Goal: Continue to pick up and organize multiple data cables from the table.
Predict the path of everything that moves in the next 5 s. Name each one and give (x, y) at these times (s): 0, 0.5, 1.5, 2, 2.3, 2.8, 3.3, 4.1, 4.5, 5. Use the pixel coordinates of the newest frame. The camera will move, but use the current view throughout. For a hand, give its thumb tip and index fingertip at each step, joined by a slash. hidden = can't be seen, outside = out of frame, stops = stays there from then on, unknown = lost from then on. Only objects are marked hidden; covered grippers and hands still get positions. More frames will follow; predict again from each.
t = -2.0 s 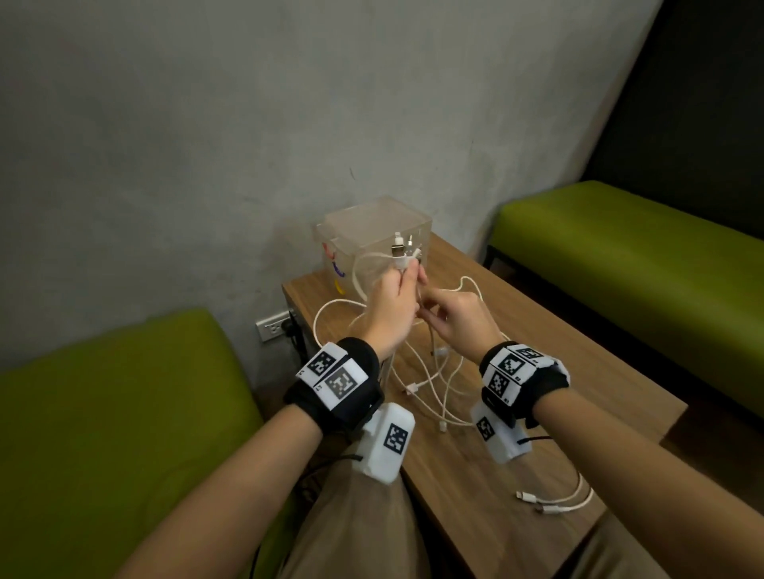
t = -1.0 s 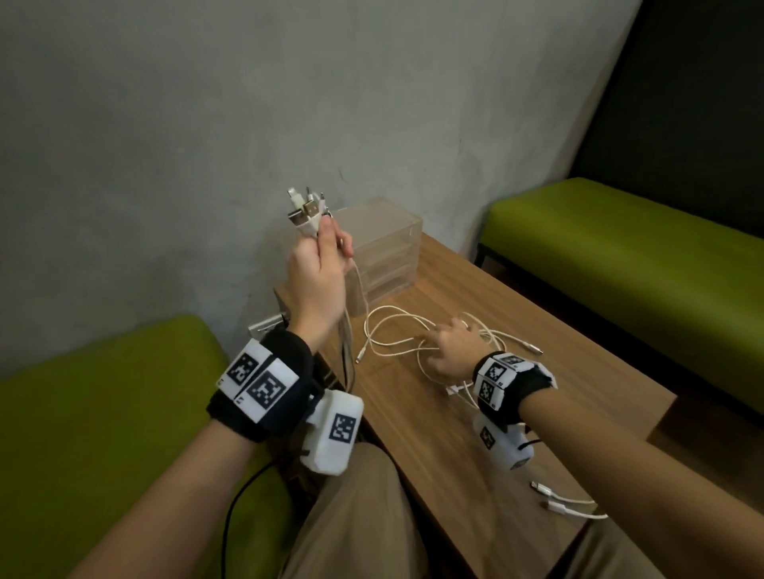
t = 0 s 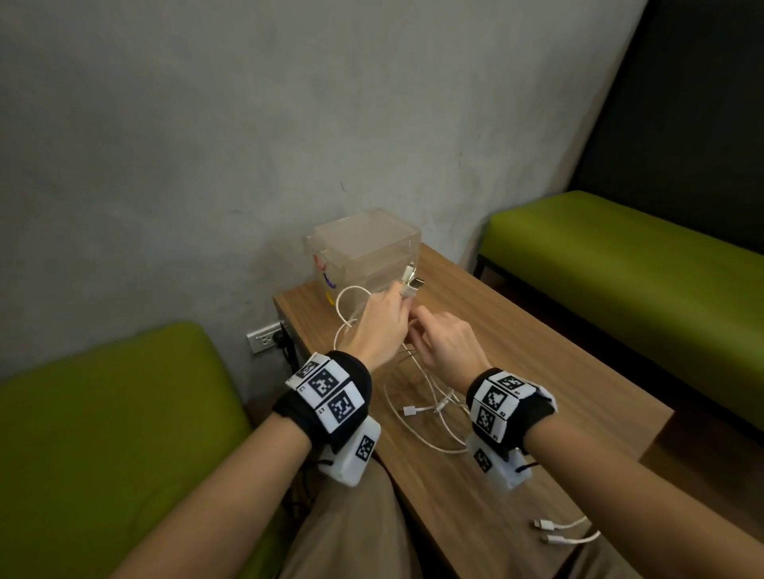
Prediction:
bundle of white data cables: (406, 286) (365, 259) (285, 250) (379, 298) (423, 322) (406, 330) (382, 297) (310, 249) (357, 267) (432, 317)
left hand: (409, 291)/(412, 294) (368, 263)/(372, 275) (294, 250)/(304, 273) (381, 299)/(385, 301) (429, 326)/(425, 346) (409, 332)/(404, 346) (383, 300)/(384, 313) (320, 247)/(327, 267) (364, 266)/(368, 298) (439, 318)/(432, 328)
right hand: (408, 326)/(407, 320) (419, 351)/(412, 348) (435, 341)/(450, 337) (435, 336)/(446, 330) (431, 339)/(436, 337) (421, 348)/(430, 345) (434, 354)/(456, 355) (483, 321)/(488, 322) (488, 331)/(486, 330) (455, 340)/(454, 340)

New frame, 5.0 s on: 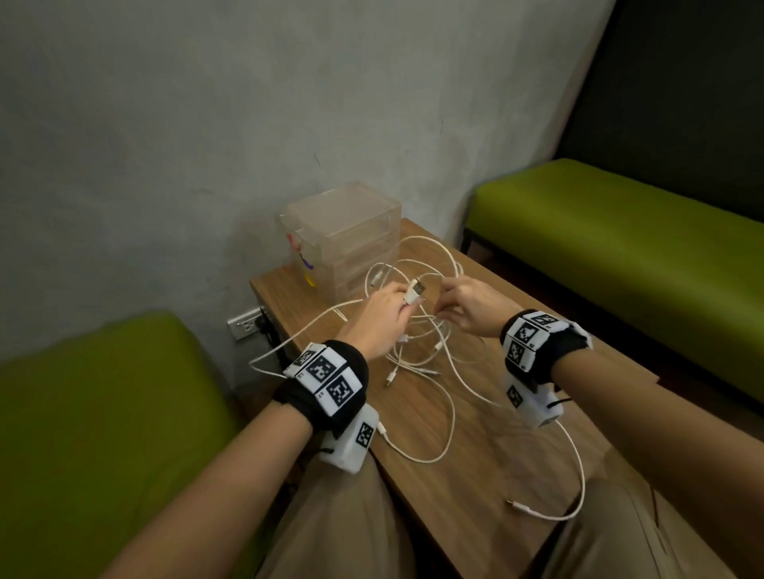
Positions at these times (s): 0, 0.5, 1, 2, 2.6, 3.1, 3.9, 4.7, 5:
bundle of white data cables: (412, 294) (404, 300) (389, 284) (347, 244) (166, 209) (168, 226) (276, 257) (326, 280) (326, 296)
white data cable: hidden hidden hidden (423, 488) (423, 488) (423, 488) (423, 488) (423, 488) (396, 474)
white data cable: (575, 454) (588, 452) (559, 455) (497, 451) stops
left hand: (419, 295)/(413, 305) (414, 302)/(399, 333) (398, 279)/(388, 308) (358, 230)/(364, 273) (176, 193)/(218, 238) (174, 220)/(194, 248) (288, 254)/(310, 256) (332, 282)/(343, 299) (333, 297)/(349, 312)
right hand: (437, 317)/(437, 317) (420, 316)/(417, 314) (409, 318)/(413, 307) (383, 273)/(374, 270) (298, 338)/(301, 350) (209, 315)/(222, 316) (273, 230)/(266, 244) (368, 436)/(381, 438) (360, 443)/(378, 424)

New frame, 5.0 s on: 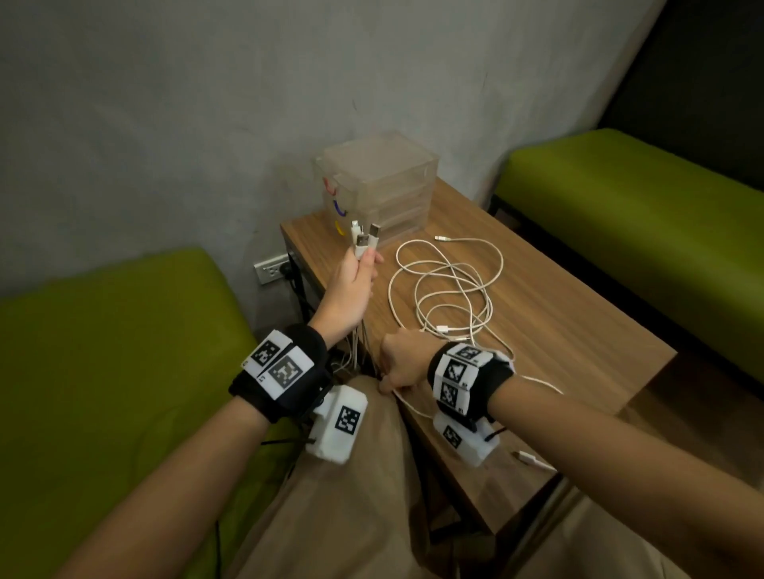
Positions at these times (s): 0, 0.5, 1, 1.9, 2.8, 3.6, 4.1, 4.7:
bundle of white data cables: (363, 245) (360, 232) (220, 141) (273, 157) (379, 178) (201, 118) (236, 137) (209, 147)
white data cable: (418, 409) (389, 299) (377, 250) (426, 210) (444, 289) (393, 239) (387, 233) (370, 239)
left hand: (368, 246)/(383, 262) (370, 224)/(384, 229) (233, 135)/(255, 156) (285, 157)/(298, 175) (391, 174)/(409, 182) (202, 109)/(218, 127) (242, 128)/(251, 143) (215, 153)/(193, 140)
right hand: (381, 385)/(397, 371) (371, 219)/(380, 230) (421, 278)/(427, 303) (472, 241)/(478, 266) (391, 207)/(387, 217) (477, 287)/(460, 268) (470, 286)/(468, 264) (482, 257)/(485, 265)

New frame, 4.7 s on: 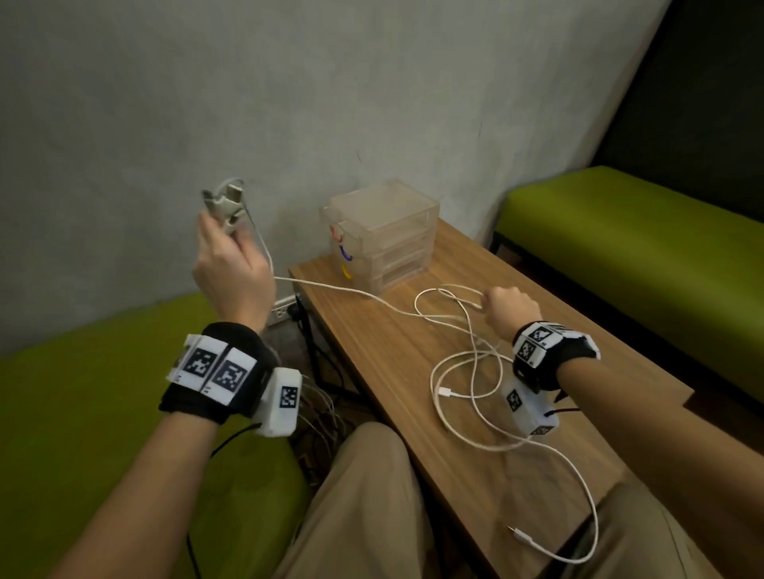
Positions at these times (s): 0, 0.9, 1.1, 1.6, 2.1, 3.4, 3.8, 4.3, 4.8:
bundle of white data cables: (226, 212) (277, 242) (311, 273) (285, 260) (277, 250) (197, 200) (211, 216) (147, 209) (283, 240)
white data cable: (376, 298) (229, 242) (360, 260) (225, 280) (320, 346) (306, 311) (267, 348) (260, 304) (314, 359)
left hand: (231, 218)/(211, 206) (281, 246)/(287, 247) (312, 277)/(321, 269) (292, 263)/(296, 251) (283, 254)/(298, 265) (207, 193)/(232, 225) (224, 213)/(240, 235) (146, 204)/(165, 209) (294, 242)/(306, 270)
right hand: (486, 299)/(490, 307) (349, 339)/(346, 311) (303, 314)/(299, 289) (312, 278)/(312, 244) (292, 288)/(284, 281) (337, 313)/(350, 334) (262, 311)/(258, 306) (297, 353)/(303, 329) (337, 327)/(315, 321)

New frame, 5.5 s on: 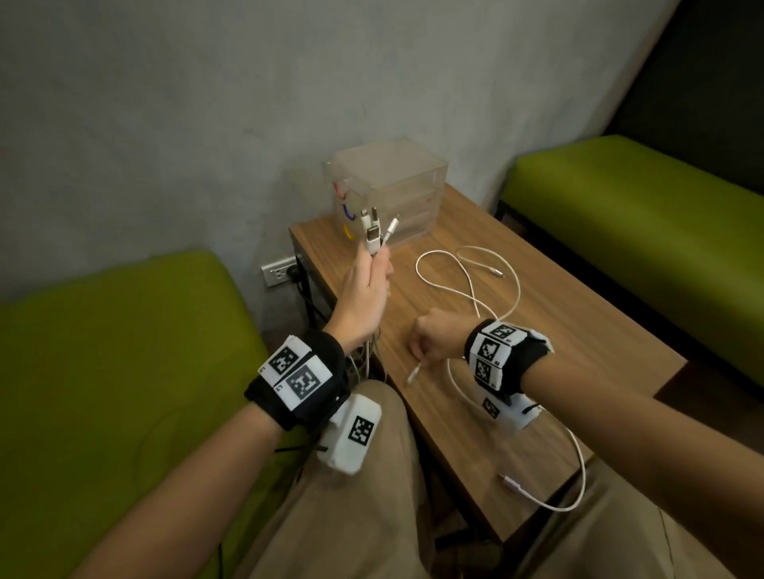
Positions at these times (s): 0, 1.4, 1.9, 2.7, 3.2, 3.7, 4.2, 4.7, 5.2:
bundle of white data cables: (375, 236) (271, 104) (455, 242) (355, 160) (329, 135) (220, 132) (188, 136) (200, 132) (264, 184)
white data cable: (456, 380) (427, 251) (492, 240) (467, 160) (399, 195) (291, 206) (300, 253) (253, 322) (264, 341)
white data cable: (475, 304) (475, 304) (510, 337) (495, 319) stops
left hand: (381, 246)/(396, 256) (288, 103)/(305, 139) (460, 249)/(454, 259) (364, 160)/(371, 176) (347, 132)/(363, 174) (240, 132)/(246, 135) (207, 128)/(226, 165) (223, 127)/(241, 156) (276, 184)/(288, 189)
right hand: (425, 361)/(422, 356) (475, 284)/(480, 295) (452, 266)/(455, 273) (449, 255)/(451, 272) (366, 225)/(369, 236) (307, 318)/(305, 312) (277, 309)/(266, 262) (282, 285)/(283, 221) (274, 277)/(285, 293)

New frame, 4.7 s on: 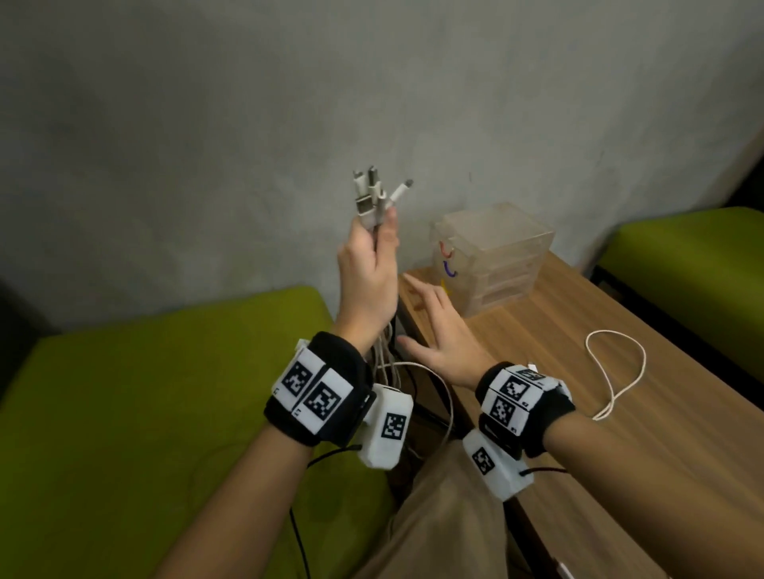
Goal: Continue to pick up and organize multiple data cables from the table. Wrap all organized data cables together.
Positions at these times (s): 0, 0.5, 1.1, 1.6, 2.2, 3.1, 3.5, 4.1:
bundle of white data cables: (371, 208) (401, 247) (488, 297) (512, 282) (437, 196) (302, 180) (269, 187) (300, 187)
white data cable: (439, 382) (414, 385) hidden hidden hidden hidden hidden hidden
white data cable: (611, 400) (611, 400) (627, 393) (578, 414) (531, 380) (339, 233) (323, 289) (377, 302)
left hand: (390, 205)/(398, 227) (414, 249)/(418, 252) (498, 302)/(507, 316) (551, 280)/(534, 290) (458, 191)/(463, 218) (319, 178)/(328, 200) (287, 182)/(298, 206) (319, 182)/(326, 217)
right hand: (396, 335)/(403, 277) (392, 327)/(398, 342) (549, 384)/(551, 385) (524, 315)/(530, 317) (477, 323)/(474, 339) (360, 286)/(340, 262) (363, 315)/(343, 307) (390, 343)/(392, 329)

